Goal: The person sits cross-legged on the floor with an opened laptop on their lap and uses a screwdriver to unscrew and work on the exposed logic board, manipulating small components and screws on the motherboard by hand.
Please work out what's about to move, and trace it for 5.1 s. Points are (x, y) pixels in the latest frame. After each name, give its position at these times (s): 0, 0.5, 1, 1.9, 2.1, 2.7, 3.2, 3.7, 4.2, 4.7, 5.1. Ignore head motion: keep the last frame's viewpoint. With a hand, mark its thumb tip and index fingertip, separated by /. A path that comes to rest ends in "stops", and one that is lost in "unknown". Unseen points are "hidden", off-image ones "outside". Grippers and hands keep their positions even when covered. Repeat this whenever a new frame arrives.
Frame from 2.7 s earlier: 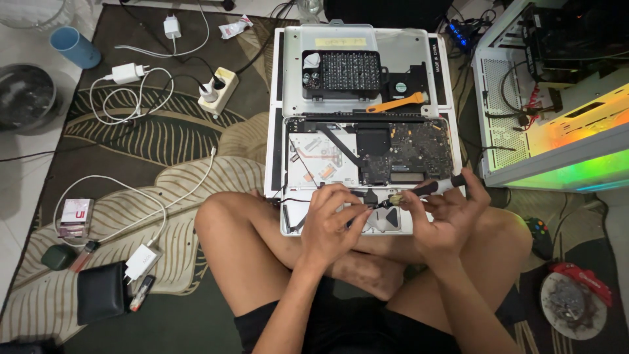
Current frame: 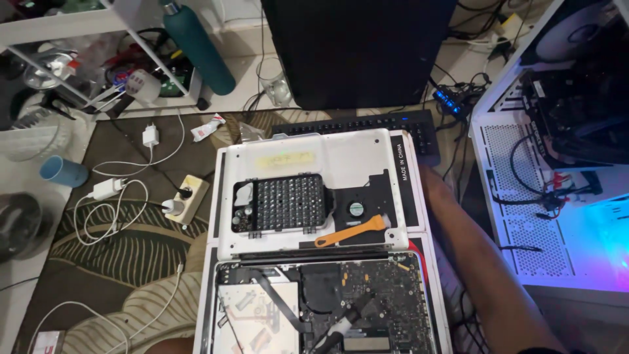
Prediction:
black and white precision screwdriver: (341, 326) (341, 326) (341, 326) (341, 326) (328, 347) (337, 337) outside outside outside outside outside
right hand: (395, 196)/(398, 185) (396, 190)/(398, 175) (414, 226)/(412, 204) outside outside outside/(334, 349) outside outside outside outside outside

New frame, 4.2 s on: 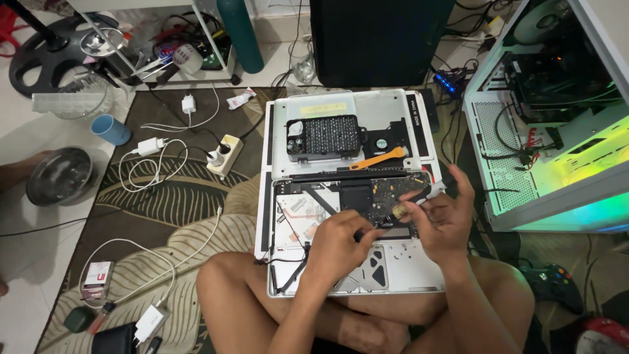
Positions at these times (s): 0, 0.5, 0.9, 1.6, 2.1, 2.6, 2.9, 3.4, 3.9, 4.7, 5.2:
black and white precision screwdriver: (415, 201) (424, 197) (423, 201) (419, 210) (416, 207) (425, 206) (426, 208) (429, 210) (441, 203) (437, 210) (420, 214)
left hand: (378, 235)/(370, 232) (376, 237)/(374, 229) (373, 235)/(373, 233) (371, 233)/(369, 242) (375, 237)/(372, 242) (376, 233)/(374, 236) (375, 231)/(372, 237) (375, 237)/(372, 231) (355, 258)/(357, 251) (367, 246)/(366, 233) (374, 247)/(373, 234)
right hand: (409, 205)/(456, 166) (414, 202)/(465, 164) (413, 207)/(465, 170) (405, 218)/(459, 179) (408, 215)/(457, 173) (411, 213)/(472, 177) (410, 215)/(476, 180) (413, 216)/(479, 184) (423, 211)/(479, 181) (419, 219)/(470, 181) (407, 222)/(450, 182)

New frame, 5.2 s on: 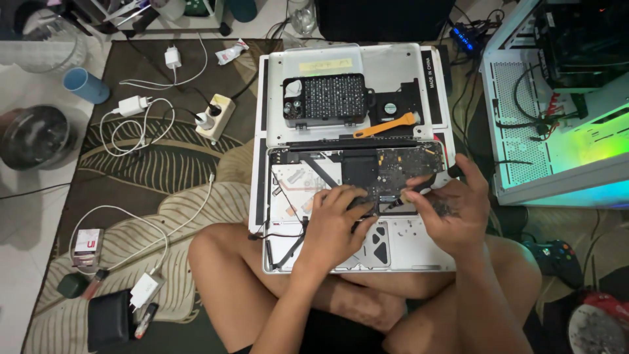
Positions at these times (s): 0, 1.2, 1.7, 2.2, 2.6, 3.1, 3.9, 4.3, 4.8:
black and white precision screwdriver: (425, 186) (423, 182) (411, 183) (406, 184) (402, 185) (399, 188) (398, 188) (396, 192) (396, 193)
right hand: (412, 196)/(463, 152) (411, 187)/(463, 146) (400, 190)/(444, 149) (397, 191)/(434, 152) (394, 192)/(427, 156) (394, 195)/(421, 161) (389, 198)/(410, 163) (392, 200)/(406, 173) (397, 194)/(399, 182)

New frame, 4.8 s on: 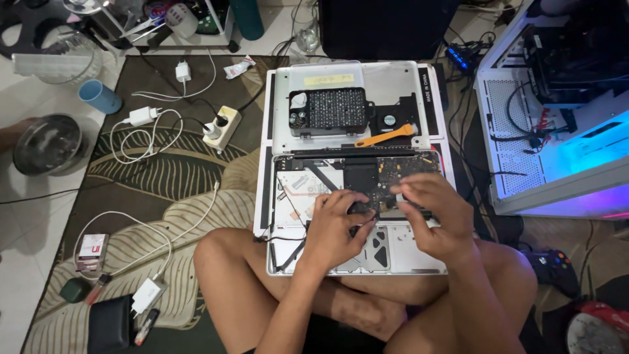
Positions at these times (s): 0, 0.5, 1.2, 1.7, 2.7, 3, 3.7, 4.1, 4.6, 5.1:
right hand: (398, 200)/(399, 188) (387, 203)/(394, 184) (389, 202)/(398, 180) (388, 202)/(389, 186) (386, 204)/(394, 188) (383, 204)/(390, 191) (388, 199)/(394, 183) stops

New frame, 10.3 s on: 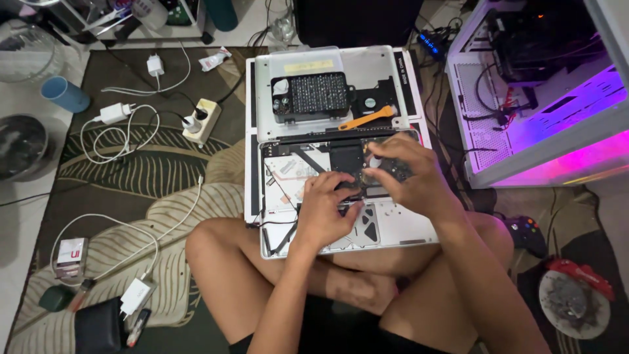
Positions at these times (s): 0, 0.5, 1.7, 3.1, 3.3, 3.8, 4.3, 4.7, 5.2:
black and white precision screwdriver: (374, 164) (380, 159) (365, 171) (373, 167) (366, 169) (368, 167) (369, 168) (371, 170) (431, 151)
right hand: (366, 172)/(370, 151) (378, 164)/(383, 139) (356, 177)/(361, 166) (366, 175)/(367, 155) (362, 177)/(361, 161) (362, 173)/(362, 156) (360, 174)/(361, 154) (361, 175)/(363, 154) (446, 145)/(468, 126)

